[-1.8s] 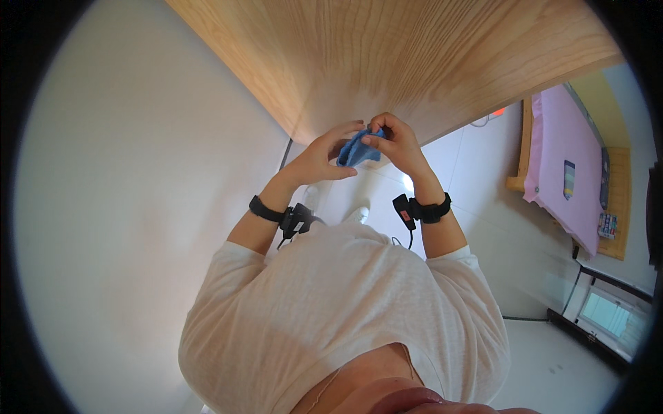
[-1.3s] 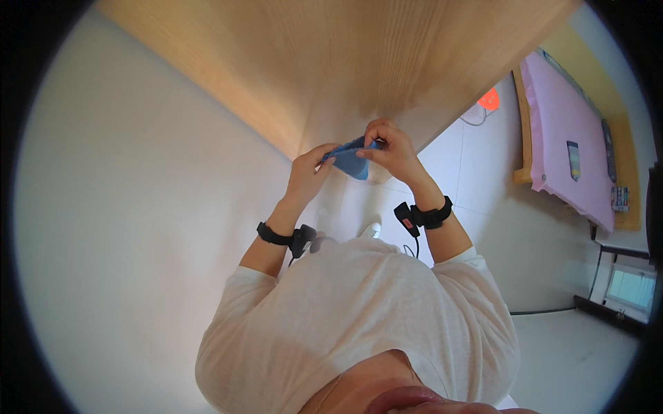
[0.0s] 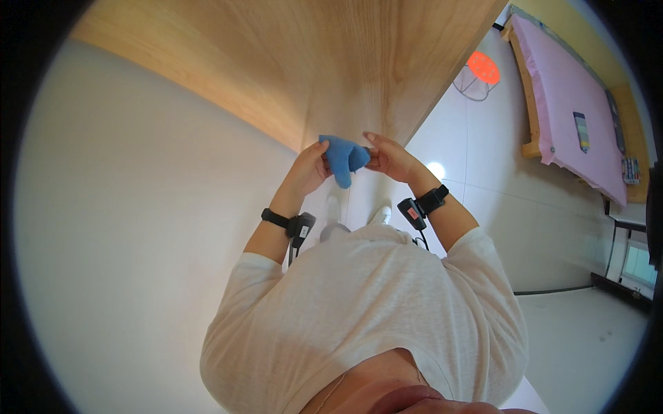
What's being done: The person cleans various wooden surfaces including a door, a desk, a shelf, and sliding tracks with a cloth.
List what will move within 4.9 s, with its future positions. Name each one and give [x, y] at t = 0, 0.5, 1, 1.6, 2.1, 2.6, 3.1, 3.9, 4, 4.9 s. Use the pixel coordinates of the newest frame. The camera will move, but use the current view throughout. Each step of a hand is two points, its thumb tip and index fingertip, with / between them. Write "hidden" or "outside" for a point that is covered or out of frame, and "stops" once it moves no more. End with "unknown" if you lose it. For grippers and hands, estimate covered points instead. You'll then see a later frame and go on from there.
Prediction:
blue cleaning cloth: [344, 157] [348, 146] [349, 157] [243, 122] [221, 129] [235, 139] [236, 140] [173, 74] [157, 64] [256, 143]
left hand: [326, 142]/[337, 140] [332, 151]/[327, 127] [335, 154]/[330, 144] [230, 117]/[231, 117] [223, 120]/[222, 131] [235, 130]/[239, 138] [238, 135]/[239, 142] [209, 57]/[172, 74] [189, 48]/[155, 65] [252, 137]/[255, 140]
right hand: [370, 137]/[362, 135] [367, 140]/[368, 124] [362, 146]/[360, 137] [378, 38]/[367, 9] outside outside outside outside outside outside

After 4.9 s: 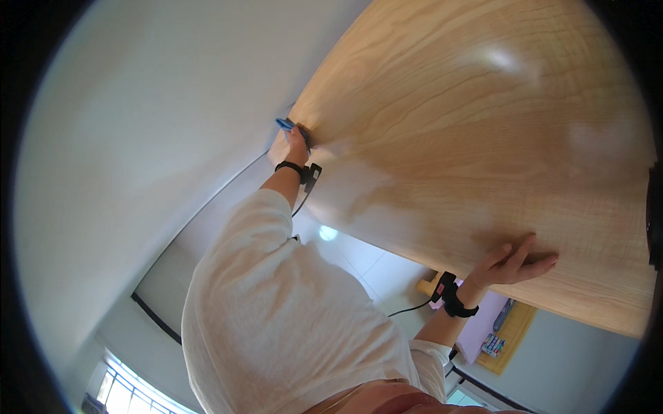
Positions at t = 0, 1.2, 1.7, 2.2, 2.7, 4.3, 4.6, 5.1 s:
blue cleaning cloth: [290, 127] [363, 63] [308, 132] [403, 159] [314, 127] [309, 170] [331, 188] [391, 213]
left hand: [294, 122]/[289, 121] [376, 97]/[367, 63] [324, 146]/[308, 130] [402, 189]/[409, 164] [329, 149]/[318, 128] [322, 180]/[312, 167] [344, 196]/[331, 180] [396, 231]/[397, 217]
right hand: [515, 245]/[534, 232] [505, 253]/[514, 233] [505, 251]/[510, 231] [486, 255]/[486, 239] [484, 252]/[482, 238] [483, 256]/[492, 242] [480, 273]/[475, 262] [474, 284]/[478, 278]

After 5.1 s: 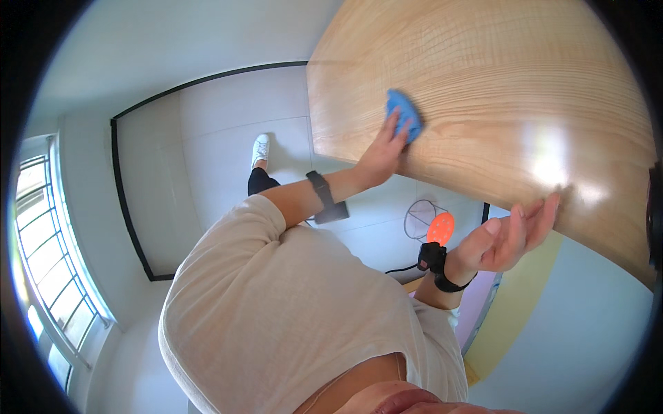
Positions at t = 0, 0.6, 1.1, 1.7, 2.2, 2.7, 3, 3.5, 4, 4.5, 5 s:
blue cleaning cloth: [405, 114] [408, 128] [354, 153] [408, 197] [479, 174] [457, 171] [429, 166] [453, 186] [544, 166] [566, 157] [576, 163]
wooden sliding wardrobe door with gray band: hidden hidden [534, 176] [534, 176] [534, 176] [534, 176] [534, 176] [534, 176] [553, 172] [570, 163] [579, 166]
left hand: [399, 144]/[410, 122] [390, 164]/[408, 133] [348, 160]/[359, 148] [380, 197]/[410, 192] [495, 116]/[540, 85] [526, 149]/[583, 124] [525, 151]/[583, 124] [531, 177]/[592, 167] [542, 178]/[602, 154] [550, 175]/[604, 134] [544, 182]/[602, 123]
right hand: [501, 221]/[518, 200] [493, 214]/[494, 195] [411, 194]/[406, 183] [420, 205]/[413, 190] [465, 189]/[474, 176] [436, 169]/[464, 182] [409, 163]/[441, 175] [443, 193]/[466, 185] [529, 165]/[555, 167] [555, 156]/[575, 159] [571, 165]/[579, 164]

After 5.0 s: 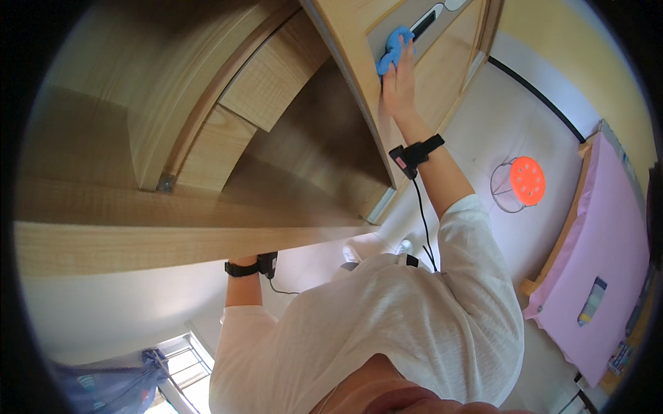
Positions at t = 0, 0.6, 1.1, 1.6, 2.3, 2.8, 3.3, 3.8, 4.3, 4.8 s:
blue cleaning cloth: [394, 49] [366, 26] [368, 33] [410, 29] hidden hidden hidden hidden hidden [471, 11]
wooden sliding wardrobe door with gray band: [420, 28] [430, 29] [439, 18] [441, 21] [409, 73] [412, 64] [418, 67] [423, 52] [424, 40] [433, 35]
left hand: [248, 245]/[196, 221] [248, 265]/[187, 244] [254, 238]/[191, 250] [254, 239]/[192, 253] [255, 243]/[195, 262] [248, 246]/[192, 265] [247, 250]/[195, 264] [246, 265]/[198, 277] [242, 286]/[207, 282] [237, 294]/[219, 294]
right hand: [389, 62]/[402, 38] [368, 42]/[391, 10] [348, 56]/[369, 19] [395, 38]/[412, 19] [427, 27]/[445, 6] [436, 15]/[449, 5] [453, 0]/[450, 0] outside outside outside

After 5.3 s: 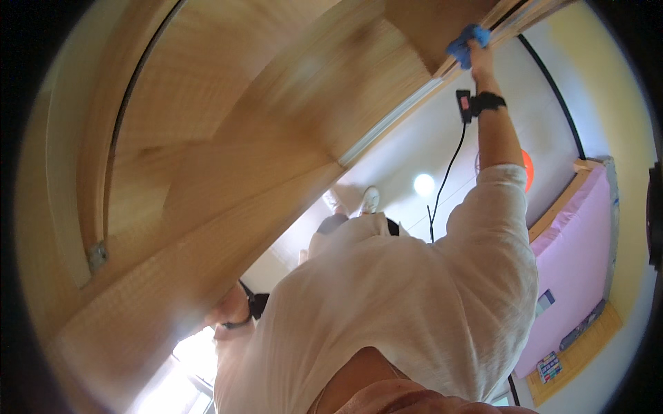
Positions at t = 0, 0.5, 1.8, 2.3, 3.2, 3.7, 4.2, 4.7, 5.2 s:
blue cleaning cloth: [467, 45] [264, 191] [172, 331] [270, 232] [104, 370] [254, 228] [290, 208] [264, 207] [228, 236]
left hand: [215, 268]/[186, 270] [205, 291]/[158, 297] [226, 301]/[187, 284] [254, 250]/[217, 247] [252, 239]/[198, 240] [252, 253]/[199, 226] [246, 251]/[198, 244] [274, 278]/[254, 273] [282, 282]/[266, 279]
right hand: [465, 38]/[468, 33] [276, 213]/[257, 186] [171, 357]/[144, 333] [266, 236]/[271, 203] unknown

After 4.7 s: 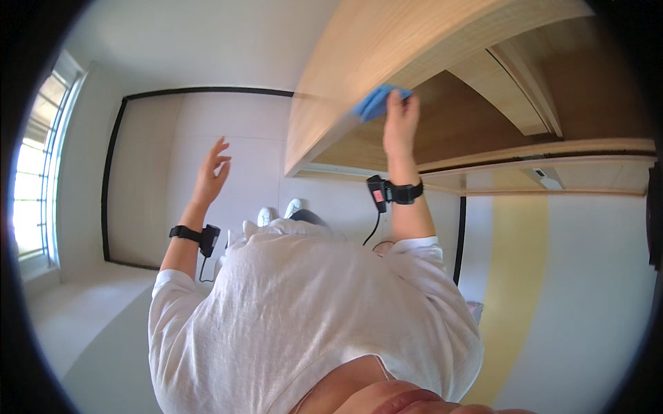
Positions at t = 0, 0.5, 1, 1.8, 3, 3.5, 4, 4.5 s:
blue cleaning cloth: [380, 101] [383, 81] [301, 142] [242, 147] [270, 148] [272, 131] [271, 138] [274, 139]
left hand: [229, 163]/[226, 138] [219, 179]/[211, 160] [261, 185]/[261, 171] [256, 154]/[238, 147] [277, 158]/[272, 150] [285, 142]/[270, 126] [282, 150]/[269, 134] [272, 148]/[273, 135]
right hand: [395, 92]/[397, 90] [366, 70]/[394, 59] [313, 140]/[303, 130] [327, 96]/[328, 69] [288, 63]/[323, 23] [284, 59]/[325, 16] [285, 62]/[326, 19] [301, 73]/[342, 38]

